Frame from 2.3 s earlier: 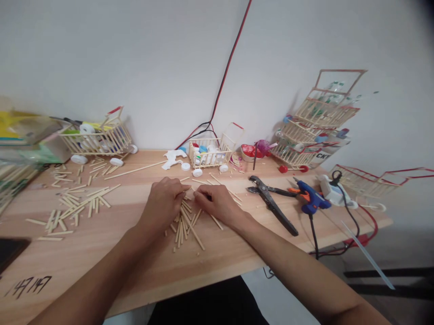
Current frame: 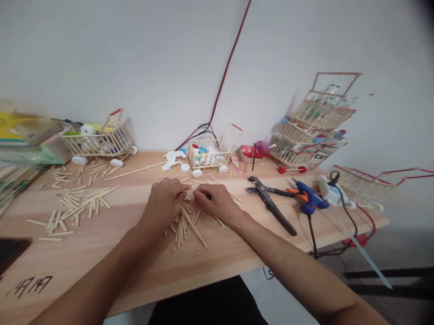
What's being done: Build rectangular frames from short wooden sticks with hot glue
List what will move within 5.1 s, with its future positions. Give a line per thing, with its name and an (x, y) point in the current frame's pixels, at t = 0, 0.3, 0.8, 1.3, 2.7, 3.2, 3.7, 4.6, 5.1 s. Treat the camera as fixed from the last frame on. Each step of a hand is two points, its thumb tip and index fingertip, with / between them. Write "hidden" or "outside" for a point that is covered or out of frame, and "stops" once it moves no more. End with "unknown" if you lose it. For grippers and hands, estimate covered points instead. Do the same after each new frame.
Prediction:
partly glued wooden stick frame: (191, 190) (190, 191) (189, 185) (186, 169) (188, 178) stops
left hand: (184, 192)/(191, 190) (184, 192)/(191, 190) (182, 188)/(191, 186) (180, 171)/(188, 169) (182, 180)/(191, 177) stops
right hand: (197, 193)/(201, 203) (197, 194)/(201, 203) (196, 190)/(198, 199) (192, 173)/(199, 183) (194, 181)/(198, 191) stops

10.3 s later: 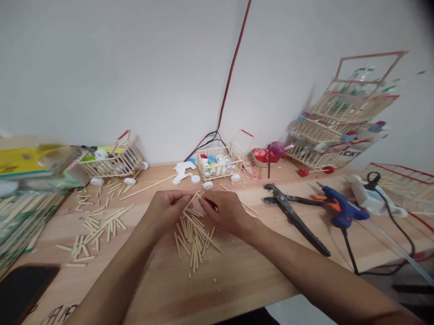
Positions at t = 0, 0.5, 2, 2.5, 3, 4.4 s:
left hand: (196, 198)/(197, 205) (196, 200)/(197, 200) (193, 197)/(196, 198) (191, 196)/(196, 190) (192, 197)/(198, 192) (193, 199)/(199, 195)

